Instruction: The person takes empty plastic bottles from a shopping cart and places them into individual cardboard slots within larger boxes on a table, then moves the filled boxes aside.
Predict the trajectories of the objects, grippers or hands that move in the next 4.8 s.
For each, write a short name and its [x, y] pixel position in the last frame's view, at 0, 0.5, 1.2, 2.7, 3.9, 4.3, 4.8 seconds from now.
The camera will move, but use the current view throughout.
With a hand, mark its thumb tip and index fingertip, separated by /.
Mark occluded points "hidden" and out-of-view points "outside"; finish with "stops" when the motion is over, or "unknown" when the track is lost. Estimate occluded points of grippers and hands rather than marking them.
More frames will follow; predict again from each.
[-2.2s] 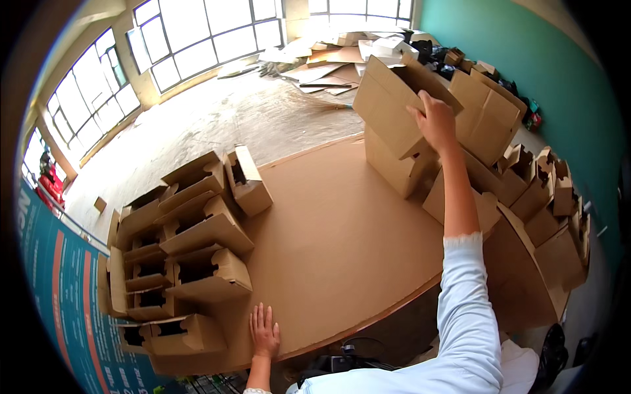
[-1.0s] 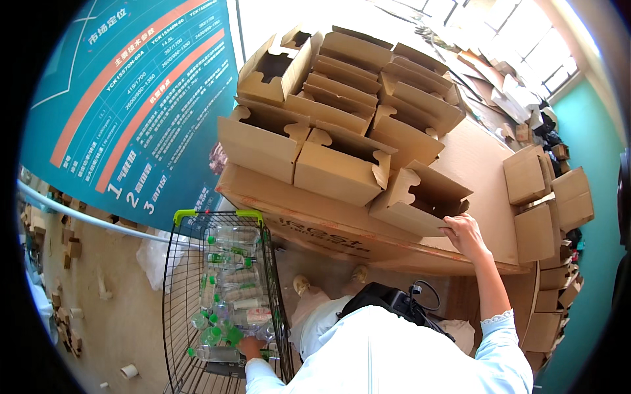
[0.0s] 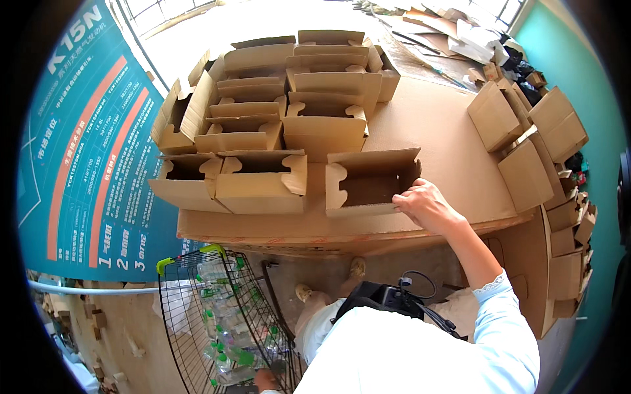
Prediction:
narrow brown cardboard box: [373, 183] [376, 193] [382, 192] [363, 193] [385, 99] [385, 104] [393, 109]
clear plastic bottle with green cap: [237, 375] [190, 328] [391, 177] hidden hidden hidden hidden
left hand: [270, 376]/[270, 378] [187, 344]/[194, 311] [375, 201]/[376, 164] [336, 227]/[335, 172] [363, 217]/[361, 188] [362, 216]/[365, 188] [354, 234]/[352, 211]
right hand: [399, 211]/[405, 208] [404, 217]/[402, 215] [397, 209]/[397, 208] [383, 217]/[376, 168] [370, 128]/[396, 107] [366, 115]/[389, 106] [518, 177]/[528, 166]

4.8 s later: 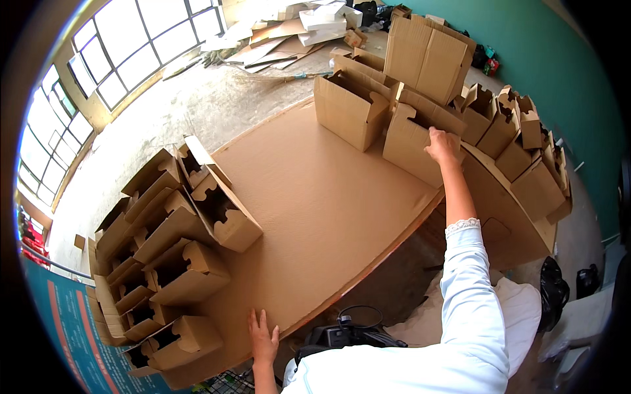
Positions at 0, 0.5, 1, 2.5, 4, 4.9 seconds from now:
brown cardboard box: [420, 141] [336, 236] [237, 322] [243, 321] [222, 312] [226, 305]
clear plastic bottle with green cap: hidden hidden hidden outside [232, 322] hidden
left hand: [277, 329]/[263, 312] [279, 340]/[267, 327] outside outside outside outside
right hand: [421, 153]/[427, 132] [363, 266]/[355, 263] [274, 340]/[265, 336] [291, 331]/[274, 314] [278, 323]/[262, 319] [273, 309]/[273, 307]

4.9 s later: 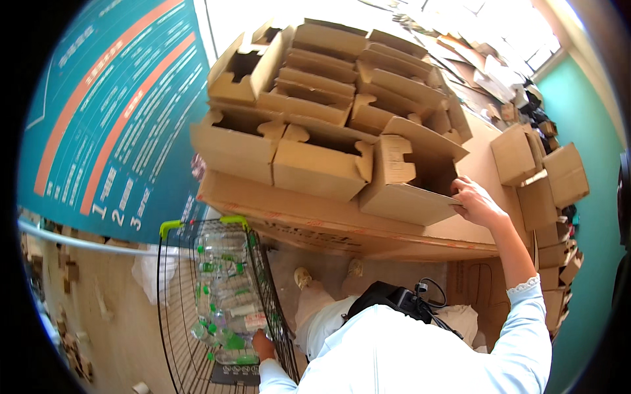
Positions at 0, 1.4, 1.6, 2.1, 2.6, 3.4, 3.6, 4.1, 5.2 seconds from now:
brown cardboard box: [412, 175] [444, 174] [451, 173] [438, 172] [421, 176] [423, 180] [442, 184] [489, 178] [461, 96]
clear plastic bottle with green cap: [235, 355] [418, 192] [428, 187] hidden hidden hidden hidden hidden hidden
left hand: [274, 341]/[263, 333] [410, 204]/[410, 189] [419, 189]/[417, 176] [390, 177]/[391, 140] [391, 199]/[396, 161] [389, 218]/[381, 175] [407, 217]/[399, 175] [456, 181]/[461, 154] [391, 218]/[390, 195]
right hand: [455, 208]/[458, 207] [448, 219]/[448, 213] [453, 215]/[452, 200] [443, 189]/[465, 158] [422, 215]/[437, 171] [433, 224]/[435, 173] [445, 231]/[453, 182] [473, 206]/[496, 186] [437, 94]/[458, 92]

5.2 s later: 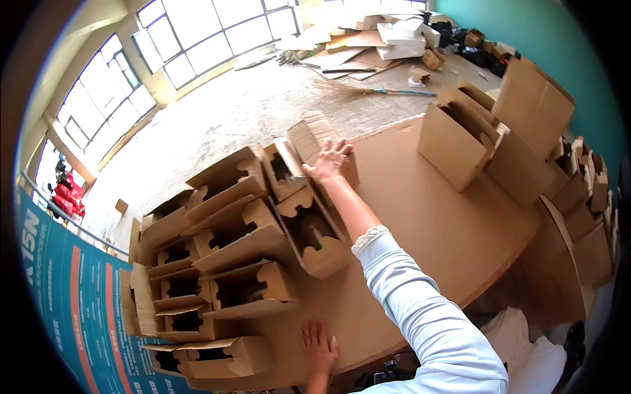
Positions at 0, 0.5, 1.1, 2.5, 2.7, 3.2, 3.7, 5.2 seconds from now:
wide brown cardboard box: [456, 143] [455, 143] [412, 296] [278, 367] [279, 371] [277, 384] [285, 379] [302, 366]
clear plastic bottle with green cap: hidden hidden hidden outside outside outside outside [303, 353]
left hand: [335, 340]/[321, 323] [326, 340]/[314, 323] [329, 337]/[318, 324] outside outside outside outside outside
right hand: [304, 168]/[327, 139] [448, 144]/[452, 132] [443, 304]/[443, 299] [350, 362]/[353, 356] [348, 366]/[353, 359] [339, 378]/[343, 369] [344, 375]/[337, 369] [363, 356]/[362, 351]

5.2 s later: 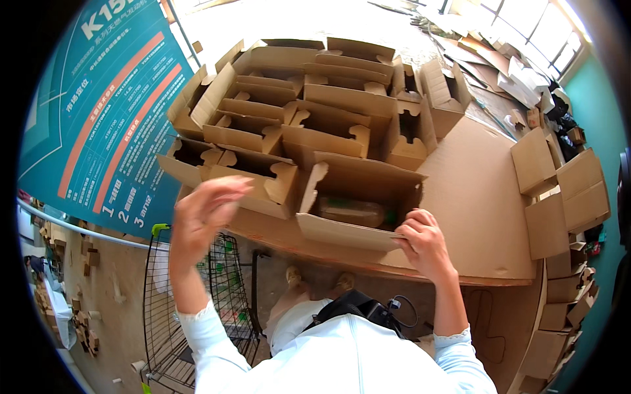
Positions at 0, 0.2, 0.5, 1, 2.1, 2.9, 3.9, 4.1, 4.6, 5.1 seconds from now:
wide brown cardboard box: [361, 204] [355, 203] [364, 204] [370, 211] [366, 207] [365, 206] [367, 215] [360, 205] [374, 205] [374, 205]
clear plastic bottle with green cap: hidden hidden hidden hidden hidden [206, 326] [396, 173] [361, 211] stops
left hand: [233, 204]/[240, 186] [178, 271]/[180, 274] [241, 313]/[242, 313] [231, 321]/[231, 319] [229, 326]/[228, 325] [218, 334]/[219, 333] [373, 213]/[381, 166] [331, 224]/[342, 194] [395, 63]/[392, 57] outside
right hand: [395, 241]/[399, 234] [393, 243]/[397, 235] [402, 241]/[407, 233] [409, 247]/[415, 239] [409, 245]/[417, 235] [403, 239]/[411, 228] [402, 246]/[407, 242] [397, 247]/[402, 244] [358, 257]/[360, 227] [322, 264]/[334, 264]

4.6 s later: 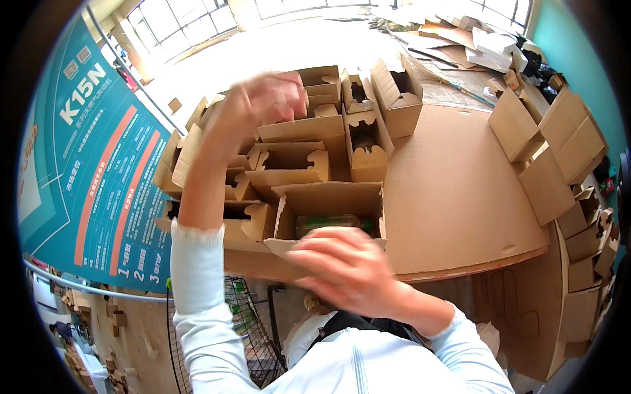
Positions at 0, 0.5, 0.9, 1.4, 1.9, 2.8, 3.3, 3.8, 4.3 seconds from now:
wide brown cardboard box: [330, 215] [330, 215] [330, 215] [330, 215] [328, 226] [327, 229] [347, 232] [415, 192] [429, 182]
left hand: [294, 95]/[299, 86] [184, 48]/[188, 45] [164, 100]/[170, 96] [241, 256]/[244, 251] [288, 234]/[275, 217] [288, 258]/[288, 245] [326, 263]/[317, 244] [387, 201]/[377, 174] [409, 209]/[402, 183]
right hand: [307, 281]/[297, 255] [250, 293]/[247, 292] [294, 359]/[288, 357] [398, 254]/[399, 230] [366, 228]/[387, 191] [351, 262]/[343, 196] [371, 266]/[376, 209] [412, 213]/[447, 186] [421, 215]/[454, 186]

